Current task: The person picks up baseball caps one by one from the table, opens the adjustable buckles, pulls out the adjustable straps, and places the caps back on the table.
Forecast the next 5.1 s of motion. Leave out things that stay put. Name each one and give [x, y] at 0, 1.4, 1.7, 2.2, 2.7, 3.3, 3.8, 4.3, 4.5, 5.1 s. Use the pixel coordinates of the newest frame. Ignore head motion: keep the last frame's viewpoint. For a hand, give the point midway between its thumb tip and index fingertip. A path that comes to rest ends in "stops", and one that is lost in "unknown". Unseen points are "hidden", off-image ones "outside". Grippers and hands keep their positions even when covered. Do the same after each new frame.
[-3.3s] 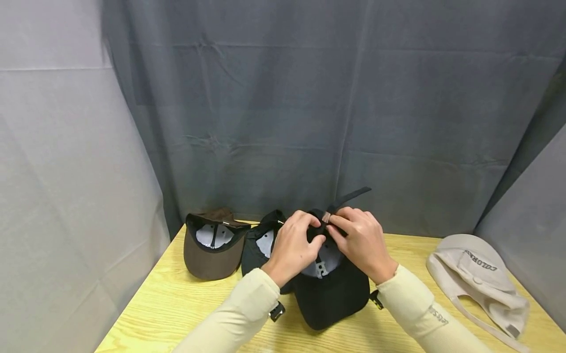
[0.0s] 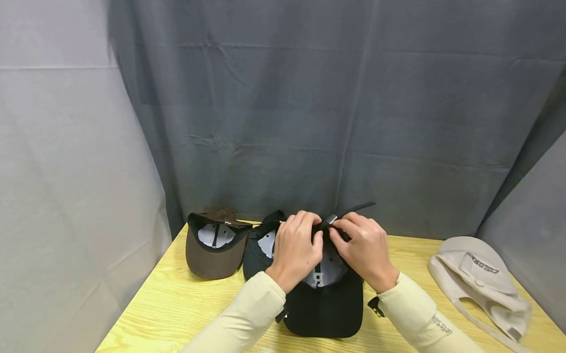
left hand: [327, 225] [329, 224] [331, 223] [327, 227] [332, 223] [333, 224] [331, 223] [331, 216] [332, 213] [336, 211]
right hand: [339, 225] [340, 224] [339, 225] [339, 225] [340, 225] [341, 226] [341, 223] [343, 217] stops

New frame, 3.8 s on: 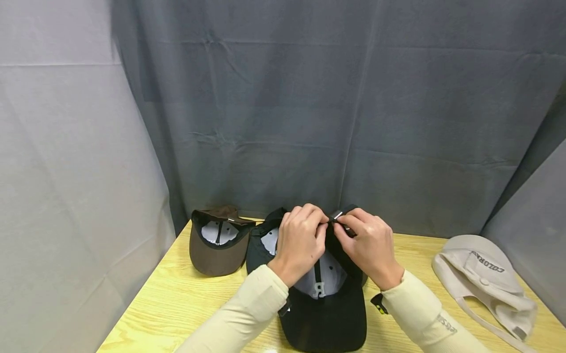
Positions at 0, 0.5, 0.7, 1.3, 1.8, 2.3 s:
black cap with white letter B: [324, 280] [325, 272] [326, 266] [328, 264] [329, 269] [327, 271]
left hand: [333, 221] [334, 214] [335, 211] [339, 209] [338, 212] [342, 210]
right hand: [344, 221] [346, 215] [347, 212] [348, 211] [353, 212] [349, 214]

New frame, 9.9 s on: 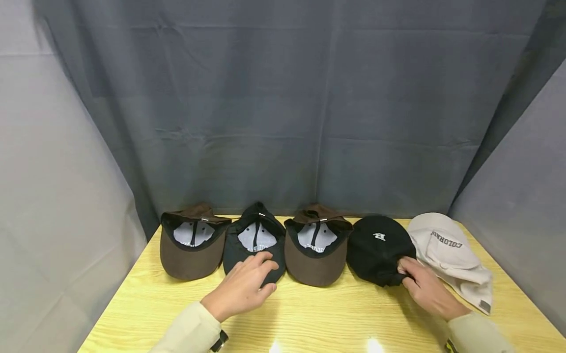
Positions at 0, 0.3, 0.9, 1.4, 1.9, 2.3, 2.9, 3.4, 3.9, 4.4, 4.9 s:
black cap with white letter B: [381, 250] [383, 246] [392, 256] [392, 256] [392, 256] [381, 246] [381, 253] [376, 256] stops
left hand: [285, 273] [283, 274] [281, 279] [281, 278] [281, 279] [278, 279] [277, 280] [275, 266] [274, 268] [268, 271] [259, 274]
right hand: [410, 273] [410, 267] [478, 273] unknown

